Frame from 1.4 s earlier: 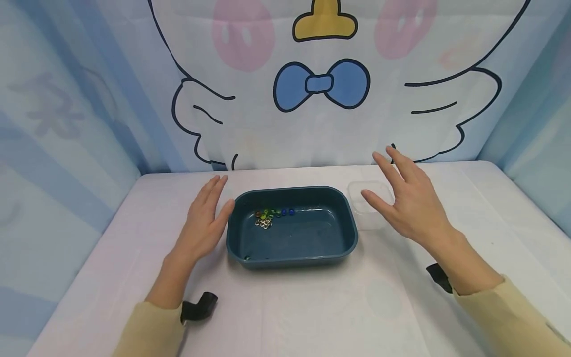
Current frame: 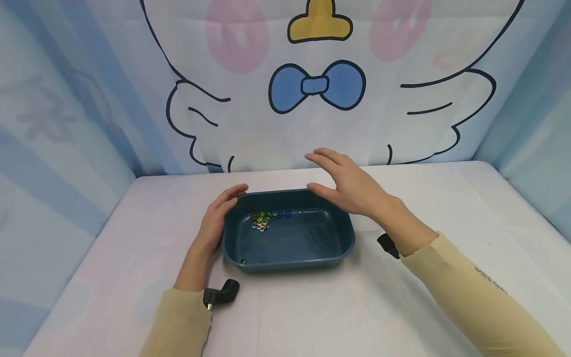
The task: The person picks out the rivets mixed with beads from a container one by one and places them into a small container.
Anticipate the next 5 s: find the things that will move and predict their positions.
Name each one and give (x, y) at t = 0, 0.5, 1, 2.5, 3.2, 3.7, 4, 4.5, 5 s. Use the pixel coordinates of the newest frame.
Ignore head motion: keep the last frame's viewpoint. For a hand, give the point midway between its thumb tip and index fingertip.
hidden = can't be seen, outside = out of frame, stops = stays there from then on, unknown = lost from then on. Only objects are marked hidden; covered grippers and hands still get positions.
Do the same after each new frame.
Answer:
right hand: (310, 173) (294, 176) (281, 172) (260, 204) (261, 216) (263, 222) (265, 224) (266, 228) (267, 230)

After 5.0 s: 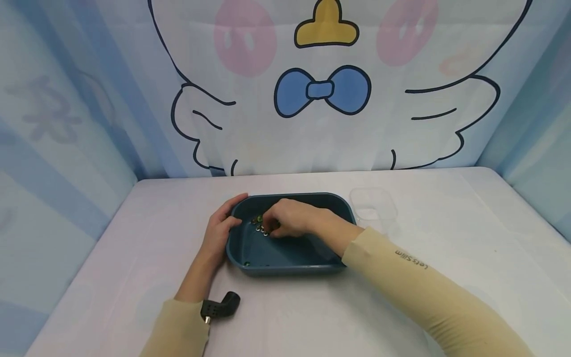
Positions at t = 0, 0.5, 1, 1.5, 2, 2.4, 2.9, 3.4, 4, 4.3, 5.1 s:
small metal rivet: hidden hidden hidden (271, 229) (271, 219) (270, 214) (270, 204) (281, 186) (304, 176) (321, 177) (355, 184)
right hand: (271, 234) (272, 234) (276, 233) (275, 228) (275, 220) (273, 216) (274, 204) (285, 188) (308, 179) (325, 179) (357, 185)

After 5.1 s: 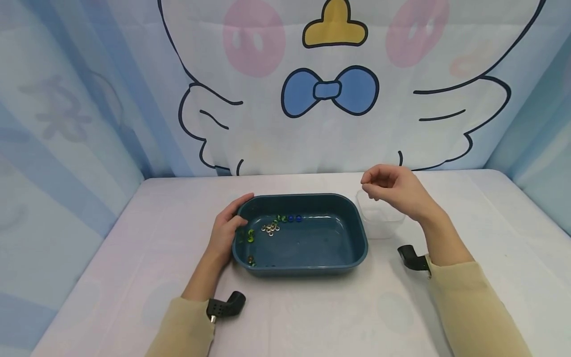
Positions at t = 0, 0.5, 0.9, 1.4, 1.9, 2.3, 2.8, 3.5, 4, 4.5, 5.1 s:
small metal rivet: (362, 185) (368, 190) (373, 192) (375, 195) (367, 223) (367, 223) (367, 223) (367, 223) (367, 223) (367, 223) hidden
right hand: (364, 187) (370, 191) (375, 193) (377, 197) (376, 195) (374, 191) (364, 191) (340, 190) (334, 185) (323, 178) (303, 179)

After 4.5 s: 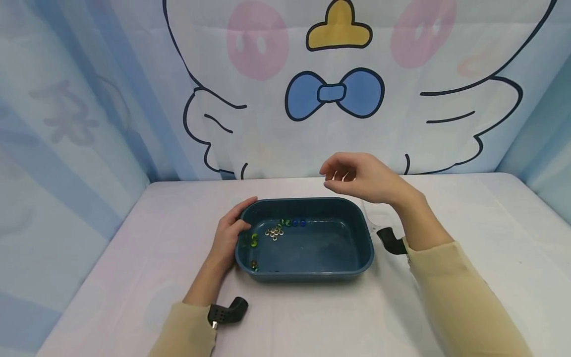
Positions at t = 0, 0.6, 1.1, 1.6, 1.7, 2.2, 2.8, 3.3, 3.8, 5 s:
right hand: (327, 182) (307, 183) (293, 193) (285, 204) (284, 207) (282, 212) (281, 217) (282, 223) (283, 229) (284, 235)

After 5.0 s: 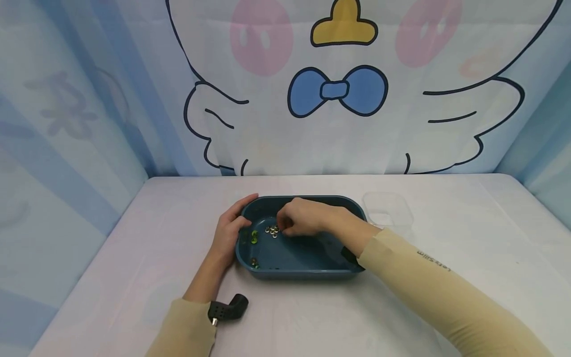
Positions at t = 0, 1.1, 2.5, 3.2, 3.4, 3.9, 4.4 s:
small metal rivet: hidden (286, 235) (283, 232) (281, 224) (280, 220) (279, 215) (284, 205)
right hand: (284, 233) (287, 234) (285, 233) (286, 224) (284, 222) (283, 215) (288, 206)

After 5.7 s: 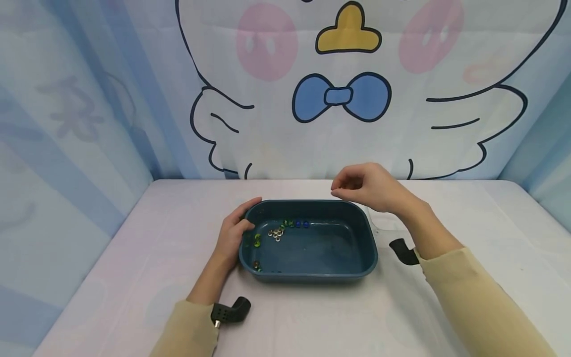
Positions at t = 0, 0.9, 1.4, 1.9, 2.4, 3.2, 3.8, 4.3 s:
small metal rivet: (332, 191) (368, 197) (375, 202) hidden hidden hidden hidden hidden
right hand: (336, 193) (372, 200) (377, 204) (378, 200) (371, 200) (343, 195) (322, 191) (309, 190)

